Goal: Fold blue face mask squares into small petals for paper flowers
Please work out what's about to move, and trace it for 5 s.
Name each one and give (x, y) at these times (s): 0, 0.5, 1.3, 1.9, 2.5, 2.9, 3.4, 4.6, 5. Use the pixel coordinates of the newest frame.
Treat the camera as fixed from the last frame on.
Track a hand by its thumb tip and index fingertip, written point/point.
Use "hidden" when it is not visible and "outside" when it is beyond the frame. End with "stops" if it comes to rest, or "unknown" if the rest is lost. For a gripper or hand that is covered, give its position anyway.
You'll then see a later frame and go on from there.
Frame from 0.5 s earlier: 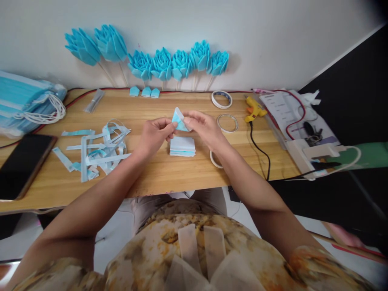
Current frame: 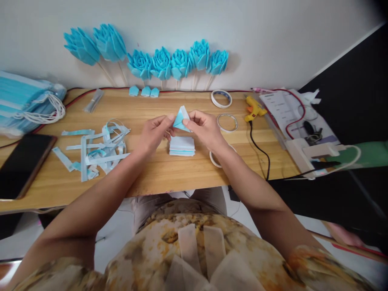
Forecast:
blue folded mask petal: (182, 120) (176, 117) (176, 118) (178, 119) (181, 128) (180, 128) (180, 127) (177, 125) (177, 125)
left hand: (176, 115)/(176, 128) (177, 120)/(172, 129) (179, 123)/(174, 132) (182, 125)/(178, 131) (185, 131)/(177, 137) (184, 128)/(178, 134) stops
right hand: (182, 121)/(187, 125) (188, 117)/(183, 111) (180, 125)/(182, 124) (180, 125)/(177, 114) (181, 124)/(183, 123) (186, 122)/(179, 125) (186, 122)/(177, 127) (183, 119)/(186, 129) (181, 125)/(185, 128)

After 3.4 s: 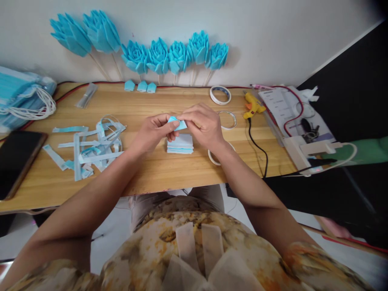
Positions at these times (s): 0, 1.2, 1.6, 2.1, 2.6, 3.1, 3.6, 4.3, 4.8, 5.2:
right hand: (185, 118)/(175, 123) (181, 116)/(185, 126) (179, 122)/(183, 125) (226, 108)/(223, 113) (212, 129)/(210, 129) (212, 128)/(210, 130) (208, 121)/(206, 123) (189, 126)/(180, 128) stops

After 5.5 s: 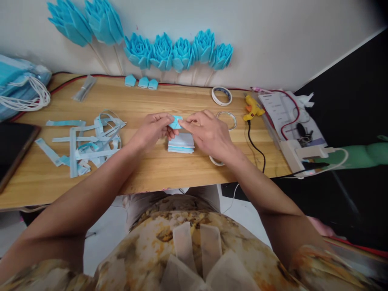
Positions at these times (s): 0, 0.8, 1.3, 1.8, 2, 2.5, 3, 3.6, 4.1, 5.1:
blue folded mask petal: (176, 123) (183, 119) (183, 117) (186, 120) (186, 119) (185, 119) (184, 118) (186, 122) (184, 121) (188, 123)
left hand: (178, 118)/(175, 127) (184, 126)/(178, 130) (182, 123)/(180, 129) (184, 125)/(181, 132) (183, 125)/(181, 133) (183, 124)/(181, 132) (183, 125)/(181, 134) (188, 128)/(180, 137) (188, 129)/(180, 136) (189, 128)/(183, 132)
right hand: (192, 126)/(180, 123) (187, 120)/(182, 106) (201, 108)/(196, 95) (210, 130)/(209, 129) (213, 126)/(209, 125) (208, 125)/(206, 126) (212, 122)/(210, 123) (194, 120)/(186, 123) (194, 121)/(186, 123) (186, 126)/(183, 109)

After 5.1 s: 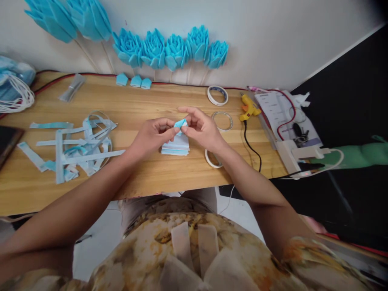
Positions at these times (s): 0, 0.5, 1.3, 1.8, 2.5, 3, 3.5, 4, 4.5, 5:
blue folded mask petal: (181, 125) (182, 129) (179, 122) (175, 99) (158, 86) (156, 83) stops
blue and white mask rectangle: (176, 143) (176, 143) (176, 143) (176, 143) (176, 143) (176, 143) (176, 143) (177, 141) (179, 142) (181, 114)
left hand: (182, 130)/(176, 134) (180, 135)/(175, 137) (177, 124)/(169, 133) (171, 119)/(166, 130) (172, 122)/(168, 132) (167, 119)/(161, 130) (171, 125)/(171, 132) (173, 135)/(176, 137) (181, 132)/(178, 140) (161, 109)/(163, 118)
right hand: (179, 128)/(177, 110) (185, 121)/(180, 110) (186, 123)/(181, 110) (177, 99)/(175, 96) (158, 81)/(157, 79) (169, 85)/(164, 82) (185, 141)/(183, 142) (183, 148)/(180, 150) (184, 143)/(187, 147) (193, 117)/(190, 118)

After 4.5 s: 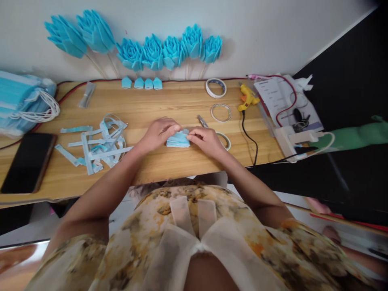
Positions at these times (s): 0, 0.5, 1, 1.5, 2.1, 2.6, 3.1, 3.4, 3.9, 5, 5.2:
blue and white mask rectangle: (181, 136) (181, 112) (168, 113) (167, 110) (172, 111) (172, 113) stops
left hand: (182, 128)/(180, 134) (164, 109)/(166, 116) (167, 113)/(168, 111) (167, 112)/(169, 110) (170, 110)/(173, 113) (172, 118)/(170, 112) (171, 117)/(170, 111) (159, 108)/(160, 92) (49, 162)/(1, 144) (46, 178)/(1, 171) (49, 180)/(12, 172)
right hand: (186, 136)/(189, 140) (191, 114)/(189, 114) (183, 118)/(176, 117) (179, 116)/(178, 115) (182, 114)/(183, 114) (178, 117)/(180, 99) (177, 120)/(175, 113) (180, 117)/(178, 112) (180, 116)/(180, 111) (179, 118)/(180, 116) (179, 118)/(180, 115)

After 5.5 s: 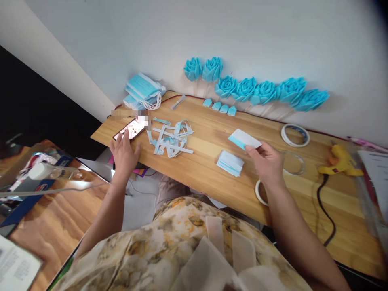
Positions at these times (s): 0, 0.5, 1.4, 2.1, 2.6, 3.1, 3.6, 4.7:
blue and white mask rectangle: (244, 141) (243, 142) (252, 137) (252, 138) (250, 137) (248, 139) stops
left hand: (140, 143)/(129, 130) (167, 116)/(162, 104) (250, 142)/(248, 120) (246, 142)/(249, 124) (249, 141)/(250, 125) (242, 142)/(249, 128) (245, 139)/(248, 127) (246, 139)/(246, 127)
right hand: (244, 147)/(247, 145) (244, 147)/(246, 145) (253, 144)/(255, 139) (252, 144)/(255, 138) (250, 145)/(252, 138) (249, 145)/(251, 139) (251, 144)/(250, 139) (253, 144)/(251, 136)

